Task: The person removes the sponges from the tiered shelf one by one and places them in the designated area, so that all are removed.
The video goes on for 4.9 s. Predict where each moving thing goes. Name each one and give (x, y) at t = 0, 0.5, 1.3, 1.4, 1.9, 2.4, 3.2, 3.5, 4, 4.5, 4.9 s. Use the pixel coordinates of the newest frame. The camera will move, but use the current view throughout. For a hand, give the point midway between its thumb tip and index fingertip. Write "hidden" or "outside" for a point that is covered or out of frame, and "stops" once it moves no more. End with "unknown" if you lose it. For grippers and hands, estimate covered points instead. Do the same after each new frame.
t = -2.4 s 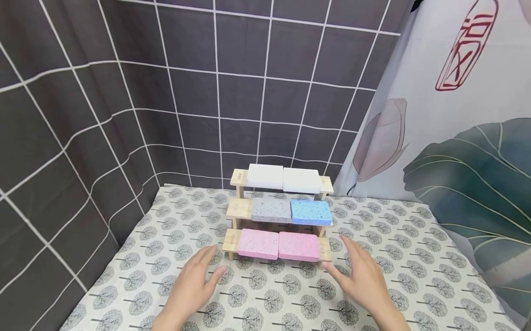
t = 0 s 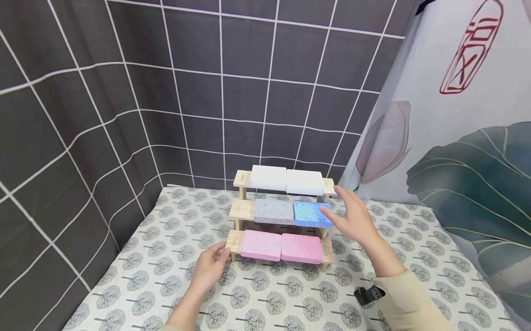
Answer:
white sponge: (304, 182) (304, 182) (305, 182) (305, 182) (305, 181) (316, 182) (338, 184) (346, 184) (358, 189) (361, 199) (358, 214)
right hand: (332, 196) (325, 187) (319, 180) (318, 180) (317, 179) (328, 180) (348, 185) (358, 185) (369, 189) (374, 201) (369, 215)

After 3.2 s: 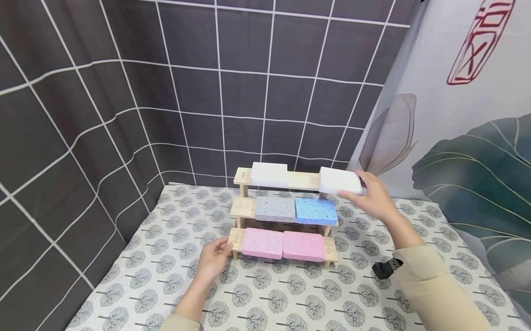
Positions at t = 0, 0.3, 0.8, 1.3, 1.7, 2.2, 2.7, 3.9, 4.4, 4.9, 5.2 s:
white sponge: (340, 181) (348, 181) (361, 185) (364, 196) (361, 211) (353, 233) (352, 234) (346, 234) stops
right hand: (351, 181) (361, 181) (372, 186) (378, 198) (373, 212) (362, 233) (361, 229) (336, 179) (304, 176) (290, 173) (286, 172)

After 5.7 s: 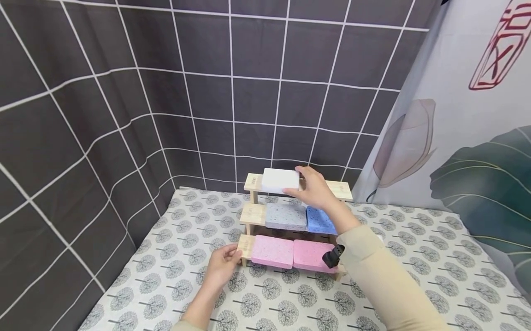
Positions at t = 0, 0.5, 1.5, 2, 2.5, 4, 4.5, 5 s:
white sponge: (280, 181) (294, 183) (342, 193) (360, 197) (374, 203) (417, 253) stops
right hand: (294, 179) (308, 182) (358, 194) (374, 199) (390, 203) (403, 227) (368, 218) (351, 219)

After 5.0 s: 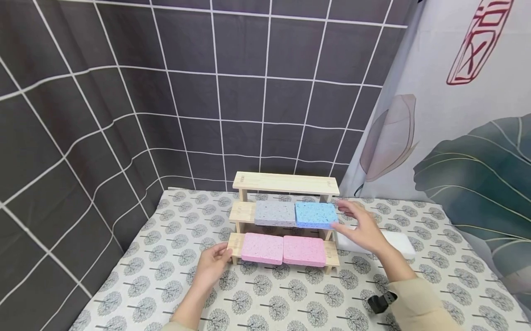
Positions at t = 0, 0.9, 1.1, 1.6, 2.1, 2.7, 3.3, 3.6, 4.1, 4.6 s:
blue sponge: (316, 215) (318, 215) (320, 216) (330, 217) (342, 221) (361, 224) (367, 237) (366, 247) (367, 253) (364, 262)
right hand: (339, 213) (331, 214) (333, 215) (344, 218) (357, 221) (377, 229) (384, 240) (381, 249) (380, 255) (377, 263)

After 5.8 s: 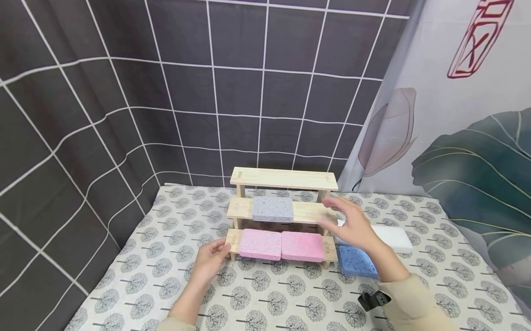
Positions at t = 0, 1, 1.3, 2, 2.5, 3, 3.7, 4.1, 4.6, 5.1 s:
gray sponge: (272, 209) (272, 209) (273, 209) (276, 211) (286, 211) (297, 210) (313, 216) (323, 218) (336, 219) (348, 221)
right hand: (325, 211) (294, 208) (287, 207) (285, 210) (297, 211) (307, 211) (326, 217) (335, 219) (349, 221) (362, 225)

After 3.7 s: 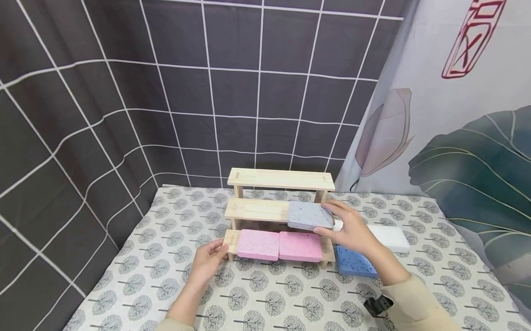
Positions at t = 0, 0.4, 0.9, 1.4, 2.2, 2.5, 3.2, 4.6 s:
gray sponge: (310, 216) (320, 218) (333, 219) (345, 221) (363, 225) (369, 229) (388, 244) (401, 265)
right hand: (323, 217) (332, 219) (345, 220) (358, 224) (376, 229) (382, 234) (402, 248) (417, 263)

